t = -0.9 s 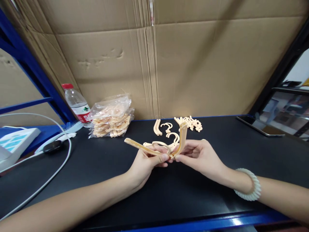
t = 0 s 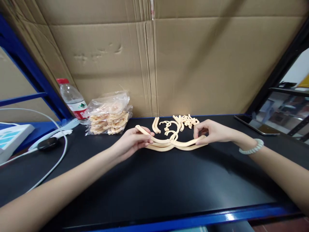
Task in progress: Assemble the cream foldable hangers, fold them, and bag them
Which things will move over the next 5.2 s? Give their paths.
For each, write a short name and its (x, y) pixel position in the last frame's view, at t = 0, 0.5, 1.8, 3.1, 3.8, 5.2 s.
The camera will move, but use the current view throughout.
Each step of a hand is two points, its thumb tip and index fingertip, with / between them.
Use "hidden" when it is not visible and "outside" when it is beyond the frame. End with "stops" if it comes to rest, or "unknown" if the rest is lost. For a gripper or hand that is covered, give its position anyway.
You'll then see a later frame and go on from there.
cream foldable hanger: (173, 142) (175, 153) (173, 151) stops
cream curved hanger arm: (157, 126) (157, 126) (156, 125) (156, 143) (156, 153) (156, 146)
cream hanger hook: (166, 124) (166, 124) (165, 124) (192, 140) (182, 142) (177, 138)
left hand: (153, 138)/(150, 134) (153, 154)/(153, 153) (154, 126)/(152, 125) (163, 146)/(155, 142) (166, 155)/(161, 155) (173, 156)/(164, 149)
right hand: (196, 145)/(198, 142) (200, 155)/(202, 149) (167, 125)/(174, 127) (180, 144)/(180, 141) (177, 154)/(176, 152) (173, 153)/(172, 154)

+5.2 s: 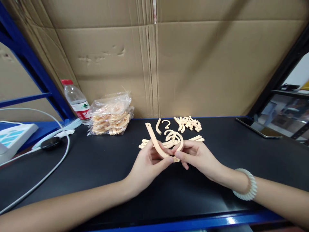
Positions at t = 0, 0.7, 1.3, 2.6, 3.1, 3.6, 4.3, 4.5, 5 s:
cream curved hanger arm: (157, 147) (150, 146) (150, 146) (153, 148) (152, 148) (151, 149) (151, 153) (151, 153) (147, 145)
cream hanger hook: (178, 140) (168, 136) (167, 135) (165, 148) (164, 148) (163, 147) (162, 151) (163, 151) (165, 136)
cream curved hanger arm: (179, 124) (176, 121) (182, 116) (182, 137) (182, 138) (183, 139) (176, 142) (175, 153) (184, 141)
left hand: (174, 157)/(165, 150) (171, 155)/(162, 150) (172, 154)/(162, 149) (172, 158)/(164, 152) (173, 159)/(162, 151) (171, 159)/(162, 154) (171, 158)/(161, 156) (170, 158)/(160, 156) (168, 155)/(156, 150)
right hand: (174, 155)/(172, 155) (178, 130)/(177, 132) (191, 113)/(188, 115) (176, 154)/(173, 146) (175, 154)/(173, 149) (175, 157)/(174, 152) (173, 157)/(175, 159) (174, 157)/(174, 159) (181, 146)/(182, 144)

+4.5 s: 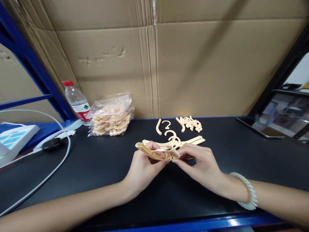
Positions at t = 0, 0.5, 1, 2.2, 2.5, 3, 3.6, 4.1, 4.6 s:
cream curved hanger arm: (151, 154) (147, 145) (158, 151) (160, 146) stops
cream hanger hook: (163, 151) (166, 137) (176, 134) (180, 140) stops
cream curved hanger arm: (175, 153) (184, 142) (191, 152) (194, 143) stops
cream curved hanger arm: (158, 127) (158, 127) (158, 127) (158, 127) (158, 126) (155, 119) (151, 139) (154, 145) (157, 155)
cream hanger hook: (168, 124) (168, 124) (168, 124) (168, 124) (167, 122) (174, 107) (177, 125) (187, 134) (180, 138)
left hand: (170, 159)/(161, 157) (169, 156)/(156, 151) (152, 148)/(149, 145) (156, 142)/(156, 140) (161, 125)/(158, 123) (156, 123)/(157, 125) (165, 145)/(159, 141) (164, 152)/(157, 145) (166, 157)/(165, 154)
right hand: (175, 158)/(174, 160) (181, 146)/(183, 144) (200, 153)/(201, 149) (187, 129)/(186, 130) (172, 124)/(167, 125) (175, 108)/(172, 108) (182, 140)/(182, 130) (179, 148)/(178, 146) (178, 151)/(176, 152)

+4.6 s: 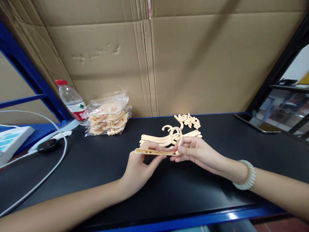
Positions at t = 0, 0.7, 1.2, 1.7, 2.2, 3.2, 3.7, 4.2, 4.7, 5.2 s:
cream curved hanger arm: (155, 153) (154, 144) (150, 144) (144, 143) (145, 143) (145, 144) (146, 146) (147, 148) (147, 146) (139, 135)
cream hanger hook: (178, 135) (181, 137) (168, 134) (164, 130) (164, 130) (162, 139) (160, 146) (161, 149) (161, 142) (156, 124)
cream curved hanger arm: (180, 121) (180, 121) (180, 121) (177, 120) (174, 121) (180, 131) (178, 134) (176, 135) (175, 135) (181, 137)
left hand: (165, 155)/(163, 152) (167, 150)/(160, 142) (171, 154)/(159, 148) (167, 150)/(155, 146) (166, 150)/(155, 147) (168, 153)/(155, 148) (170, 155)/(158, 152) (171, 158)/(158, 153) (170, 157)/(156, 151) (158, 141)/(149, 138)
right hand: (176, 149)/(174, 150) (174, 151)/(176, 151) (174, 139)/(172, 134) (181, 124)/(179, 128) (187, 118)/(182, 116) (172, 147)/(171, 143) (171, 149)/(171, 147) (170, 151)/(168, 148) (169, 154)/(173, 153) (191, 136)/(191, 133)

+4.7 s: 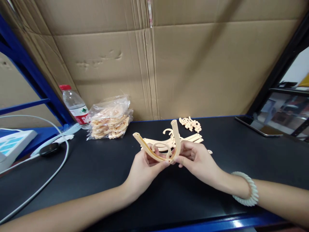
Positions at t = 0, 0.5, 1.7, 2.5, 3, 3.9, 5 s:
cream foldable hanger: (175, 153) (175, 153) (175, 153) (174, 140) (172, 143) (170, 135) (169, 132)
cream foldable hanger: (173, 145) (173, 145) (173, 145) (174, 134) (172, 135) (169, 130) (169, 128)
cream foldable hanger: (171, 140) (171, 140) (171, 140) (173, 131) (171, 132) (169, 127) (168, 125)
cream curved hanger arm: hidden hidden (163, 148) (166, 138) (164, 142) hidden (158, 131)
cream hanger hook: (179, 142) (179, 142) (179, 142) (176, 128) (174, 129) (171, 124) (171, 121)
cream curved hanger arm: (193, 144) (193, 144) (193, 144) (181, 136) (185, 137) hidden (182, 129)
cream curved hanger arm: (149, 151) (141, 140) (161, 145) (166, 135) (163, 138) hidden (155, 128)
cream hanger hook: (163, 146) (158, 128) (174, 137) (172, 127) (170, 129) (168, 123) (168, 120)
cream curved hanger arm: (177, 140) (183, 142) (188, 143) (181, 138) (189, 141) hidden (183, 127)
pile of small cream clips: (191, 124) (191, 124) (191, 124) (191, 124) (185, 119) (202, 117) (202, 117)
left hand: (172, 161)/(158, 155) (160, 145)/(151, 143) (156, 152)/(160, 147) (169, 145)/(165, 133) (166, 148)/(163, 135) (165, 139)/(161, 129) (155, 141)/(158, 134)
right hand: (171, 159)/(175, 157) (192, 141)/(193, 138) (203, 147)/(198, 143) (176, 145)/(181, 130) (180, 122)/(176, 120) (178, 145)/(175, 124) (198, 120)/(195, 118)

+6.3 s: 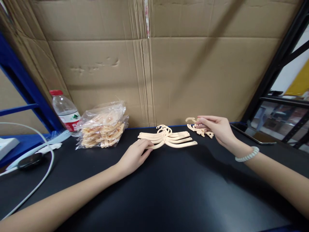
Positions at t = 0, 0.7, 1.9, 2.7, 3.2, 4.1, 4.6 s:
cream foldable hanger: (165, 142) (157, 133) (159, 136) (157, 136) (151, 130) (160, 157) (160, 157)
small cream hooked clip: (193, 121) (202, 123) (193, 135) (197, 136) (196, 132) (204, 157) (205, 155)
left hand: (151, 149)/(153, 149) (147, 144)/(150, 139) (146, 145)/(152, 143) (146, 147)/(152, 143) (146, 142)/(148, 138) (146, 162)/(144, 165) (143, 145)/(146, 141)
right hand: (199, 119)/(198, 119) (193, 131)/(192, 130) (189, 139)/(189, 140) (189, 139)/(194, 140) (200, 131)/(198, 130) (204, 156)/(206, 155) (207, 127)/(208, 129)

